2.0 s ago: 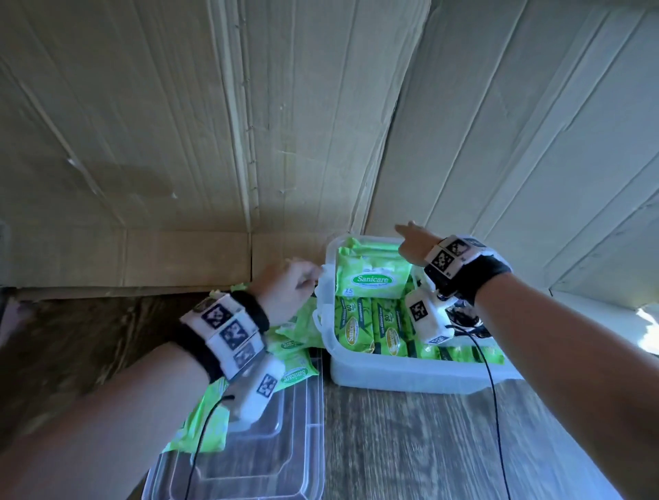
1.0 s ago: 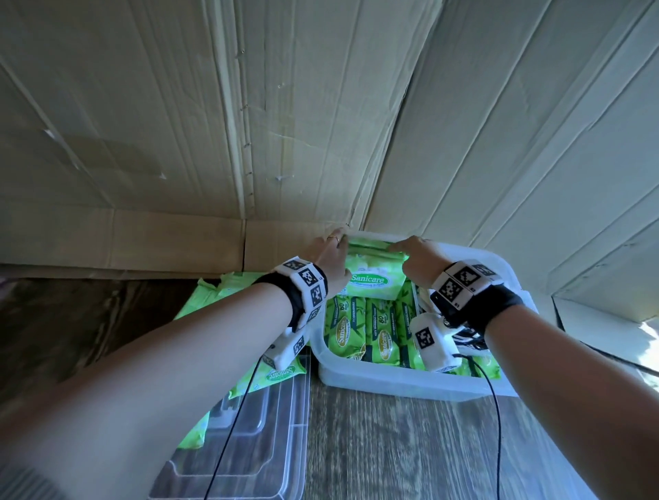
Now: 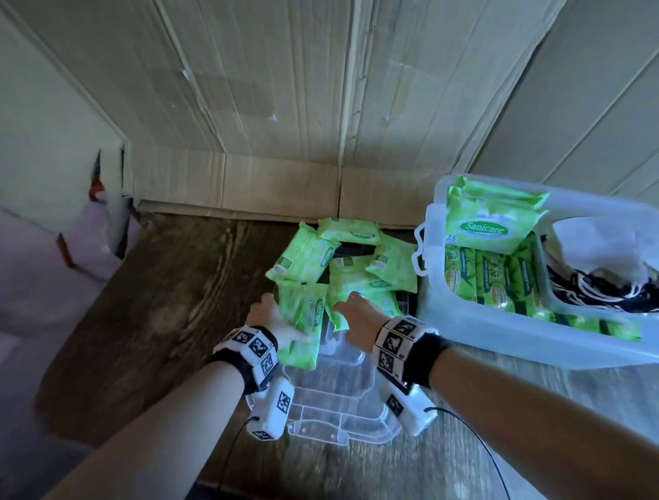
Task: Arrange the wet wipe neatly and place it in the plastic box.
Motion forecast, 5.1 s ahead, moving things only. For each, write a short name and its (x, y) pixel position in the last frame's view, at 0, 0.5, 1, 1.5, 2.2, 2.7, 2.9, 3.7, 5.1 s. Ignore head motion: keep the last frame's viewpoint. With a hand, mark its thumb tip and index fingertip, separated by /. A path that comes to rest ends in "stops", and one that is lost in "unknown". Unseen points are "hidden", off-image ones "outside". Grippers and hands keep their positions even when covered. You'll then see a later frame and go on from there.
green wet wipe pack: (302, 323) (304, 330) (331, 258) (337, 279) (385, 353) (508, 433) (525, 446) (529, 439) (591, 439)
green wet wipe pack: (304, 255) (304, 255) (298, 259) (300, 259) (356, 279) (471, 391) (485, 406) (484, 396) (522, 385)
green wet wipe pack: (355, 276) (355, 276) hidden hidden hidden (357, 277) (356, 275) (366, 273) (502, 362)
left hand: (312, 340)/(272, 302) (291, 326)/(272, 293) (294, 272)/(278, 261) (291, 263)/(297, 243) (333, 283)/(337, 290) (369, 306)/(353, 273) (370, 316)/(356, 283) (339, 270)/(342, 259) (518, 424)/(501, 349)
right hand: (355, 326)/(334, 310) (338, 351)/(304, 313) (337, 258)/(349, 259) (343, 281)/(356, 267) (374, 323)/(380, 319) (465, 380)/(473, 347) (479, 398)/(486, 357) (478, 396)/(479, 379) (520, 408)/(523, 348)

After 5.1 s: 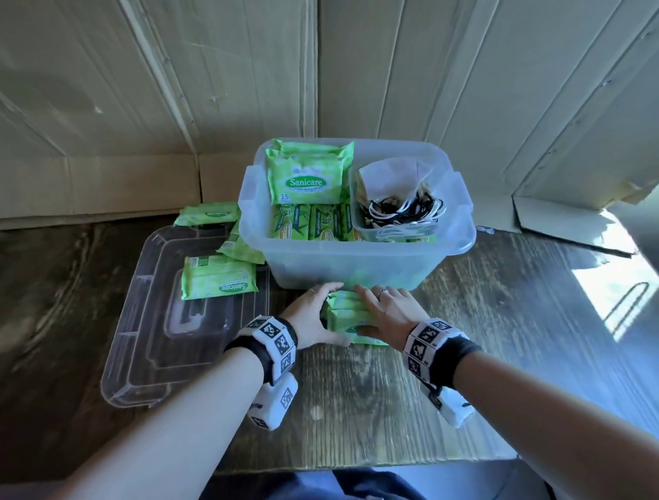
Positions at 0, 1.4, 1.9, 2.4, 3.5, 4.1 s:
left hand: (352, 341)/(342, 285) (335, 328)/(334, 290) (335, 328)/(334, 296) unknown
right hand: (355, 327)/(355, 278) (377, 327)/(391, 291) (350, 349)/(351, 279) unknown

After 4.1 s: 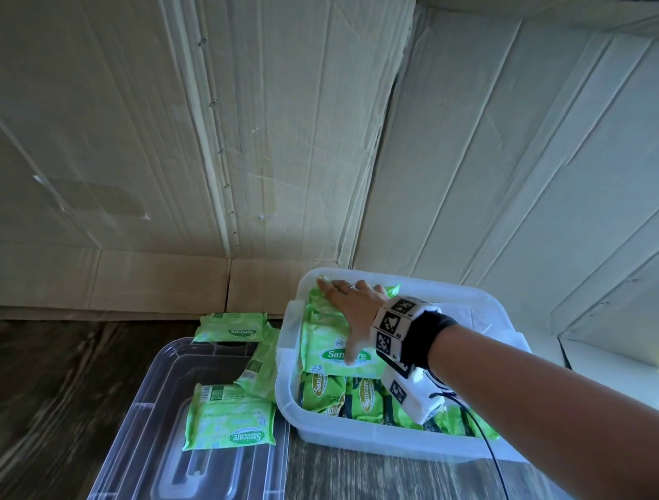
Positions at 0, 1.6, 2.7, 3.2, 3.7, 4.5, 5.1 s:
green wet wipe pack: (230, 418) (230, 418) (230, 418) (216, 413) (190, 376) (153, 371) (162, 366)
green wet wipe pack: (231, 328) (231, 328) (231, 328) (231, 328) (231, 328) (213, 323) (155, 359)
green wet wipe pack: (262, 366) (262, 366) (262, 366) (262, 366) (262, 366) (262, 366) (261, 352)

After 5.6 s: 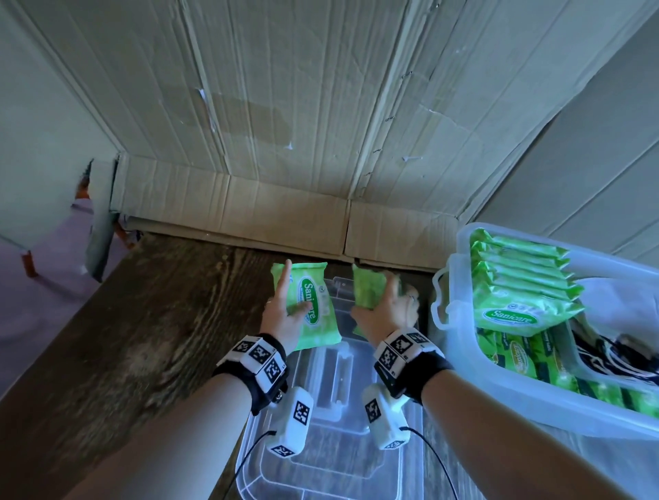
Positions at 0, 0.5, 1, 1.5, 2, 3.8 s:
green wet wipe pack: (307, 303) (345, 355) (437, 464) (532, 492) (564, 494) hidden
green wet wipe pack: (305, 299) (347, 352) (445, 466) outside (580, 485) hidden
green wet wipe pack: (371, 291) (394, 374) outside outside outside hidden
left hand: (310, 303)/(293, 262) (379, 332)/(351, 324) (428, 398)/(433, 412) outside/(483, 431) outside/(486, 400) unknown
right hand: (356, 311)/(390, 273) (364, 365)/(402, 299) (498, 470)/(507, 440) outside/(599, 461) outside/(578, 447) unknown

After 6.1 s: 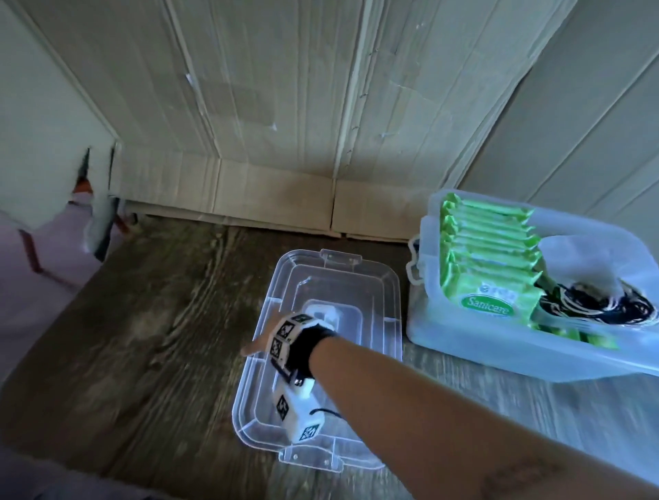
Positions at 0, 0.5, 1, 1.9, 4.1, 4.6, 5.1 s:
clear plastic box lid: hidden hidden hidden (541, 263) (360, 179) (355, 181) (514, 218)

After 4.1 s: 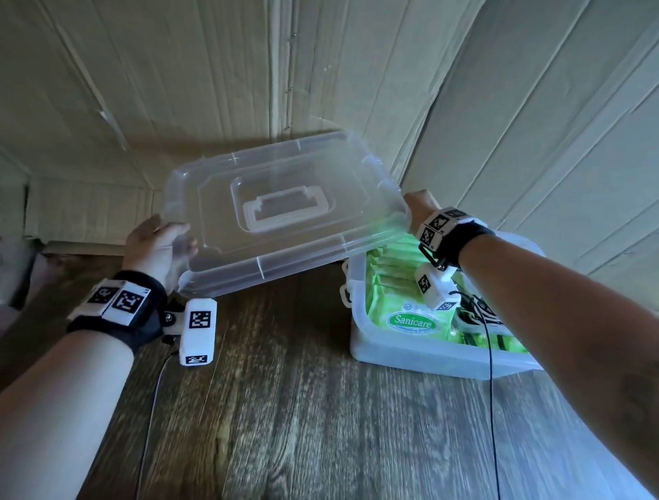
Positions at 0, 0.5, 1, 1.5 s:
clear plastic box lid: (285, 211) (281, 214) (425, 241) (456, 277)
left hand: (190, 222)/(188, 220) (187, 229)/(185, 232) (327, 235)/(315, 217) (387, 258)/(354, 244)
right hand: (404, 215)/(404, 219) (393, 222)/(393, 231) (525, 252)/(547, 275) (547, 293)/(555, 309)

